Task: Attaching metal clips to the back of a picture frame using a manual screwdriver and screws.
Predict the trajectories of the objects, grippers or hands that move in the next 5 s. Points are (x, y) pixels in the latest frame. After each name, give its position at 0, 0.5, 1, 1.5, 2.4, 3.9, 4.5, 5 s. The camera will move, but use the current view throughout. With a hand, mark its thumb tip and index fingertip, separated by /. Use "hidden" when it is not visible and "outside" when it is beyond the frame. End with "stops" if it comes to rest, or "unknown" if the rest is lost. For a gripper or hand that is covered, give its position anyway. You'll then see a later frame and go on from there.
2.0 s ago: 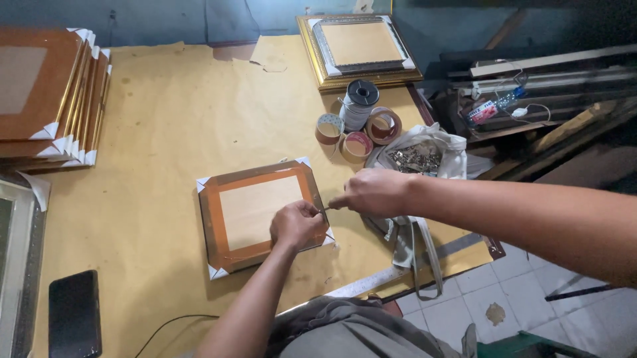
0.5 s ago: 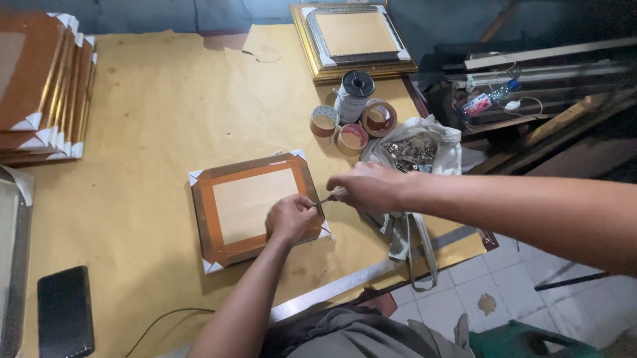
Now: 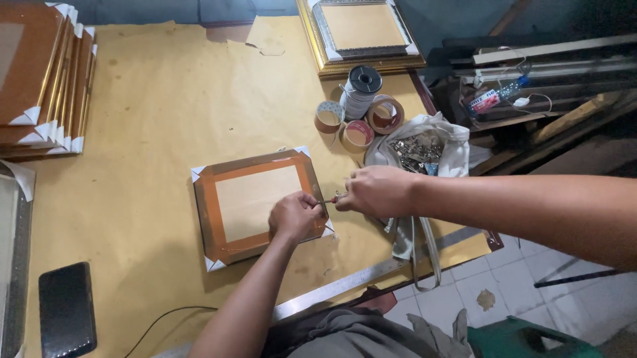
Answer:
right hand: (353, 203)/(346, 206) (358, 190)/(347, 193) (350, 186)/(348, 191) (344, 192)/(341, 192) (343, 192)/(343, 184) (355, 197)/(337, 171) (343, 189)/(343, 192) (351, 199)/(337, 198)

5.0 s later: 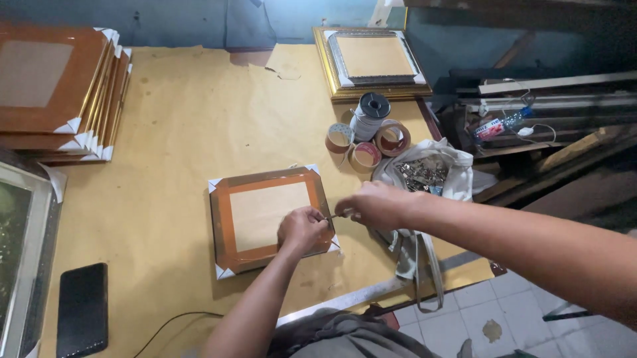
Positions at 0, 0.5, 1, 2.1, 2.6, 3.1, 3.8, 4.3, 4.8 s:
right hand: (356, 216)/(344, 214) (341, 211)/(342, 207) (336, 203)/(341, 206) (345, 197)/(349, 206) (358, 206)/(347, 212) (366, 204)/(353, 209) (368, 212)/(350, 210) (355, 205)/(352, 205) (358, 219)/(350, 223)

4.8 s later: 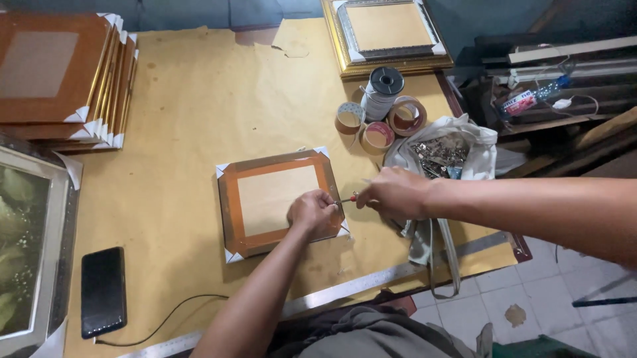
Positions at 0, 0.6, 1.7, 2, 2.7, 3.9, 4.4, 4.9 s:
screwdriver with red and clear handle: (358, 198) (380, 212) (393, 206) (355, 195) (314, 178) (322, 181) stops
left hand: (333, 209)/(333, 206) (337, 193)/(330, 197) (321, 210)/(323, 207) (290, 196)/(295, 198) (287, 209)/(287, 201) (295, 214)/(299, 208) stops
right hand: (368, 203)/(359, 207) (395, 216)/(385, 219) (381, 223)/(387, 225) (341, 216)/(347, 216) (322, 201)/(317, 182) (298, 218)/(296, 212) (303, 211)/(301, 206) (297, 211)/(299, 216)

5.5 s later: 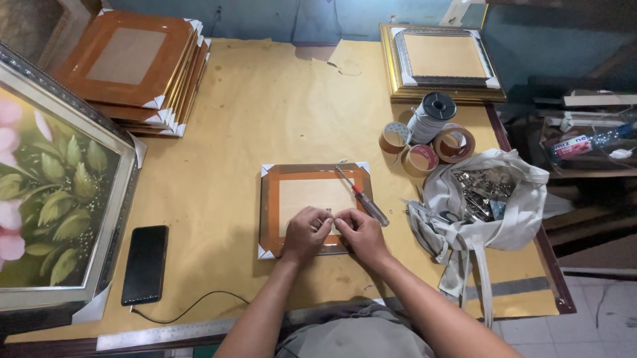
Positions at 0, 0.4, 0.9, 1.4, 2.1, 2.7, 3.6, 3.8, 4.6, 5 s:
left hand: (330, 221)/(332, 216) (330, 219)/(331, 217) (332, 221)/(331, 218) (327, 213)/(329, 218) (319, 217)/(319, 213) (323, 215)/(323, 208) (328, 218)/(327, 218) (327, 217)/(326, 218) (329, 214)/(326, 212) (330, 216)/(331, 212)
right hand: (337, 221)/(335, 220) (337, 223)/(334, 223) (335, 223)/(333, 224) (334, 220)/(330, 219) (333, 215)/(328, 209) (334, 214)/(334, 217) stops

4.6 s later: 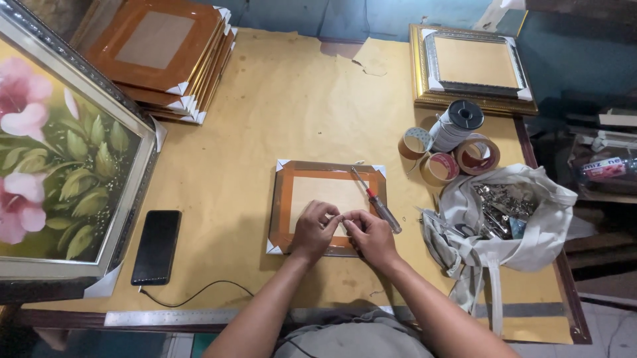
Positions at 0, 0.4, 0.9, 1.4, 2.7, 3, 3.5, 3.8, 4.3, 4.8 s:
left hand: (342, 217)/(339, 214) (342, 219)/(344, 214) (343, 220)/(347, 216) (343, 221)/(347, 219) (339, 218)/(342, 215) (340, 219)/(341, 216) (339, 218)/(341, 214) (339, 218)/(340, 214) (321, 207)/(326, 207) (324, 207)/(329, 207)
right hand: (346, 222)/(342, 220) (347, 219)/(345, 217) (351, 220)/(349, 217) (349, 221)/(349, 220) (349, 223)/(346, 221) (349, 222)/(345, 222) (347, 221)/(344, 216) (347, 218)/(346, 217) (342, 224)/(338, 213) (333, 233)/(330, 223)

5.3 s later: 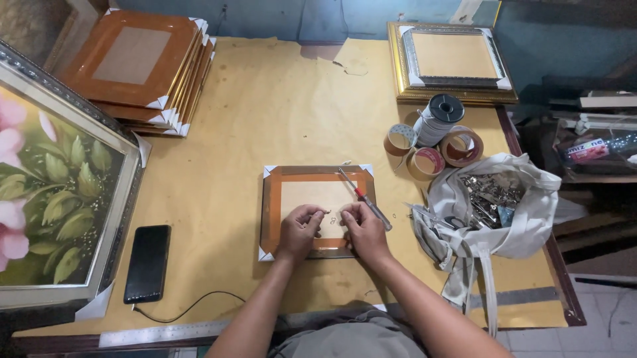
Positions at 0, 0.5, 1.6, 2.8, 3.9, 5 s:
small metal hanger clip: (342, 213) (332, 220) (334, 217) (334, 219) (324, 212) (325, 211)
left hand: (321, 209)/(325, 208) (327, 217)/(329, 216) (332, 220)/(332, 216) (332, 222)/(329, 217) (319, 213)/(319, 214) (319, 213)/(319, 214)
right hand: (345, 211)/(343, 213) (336, 221)/(336, 220) (340, 222)/(337, 217) (340, 222)/(337, 219) (337, 219)/(338, 216) (329, 223)/(338, 225)

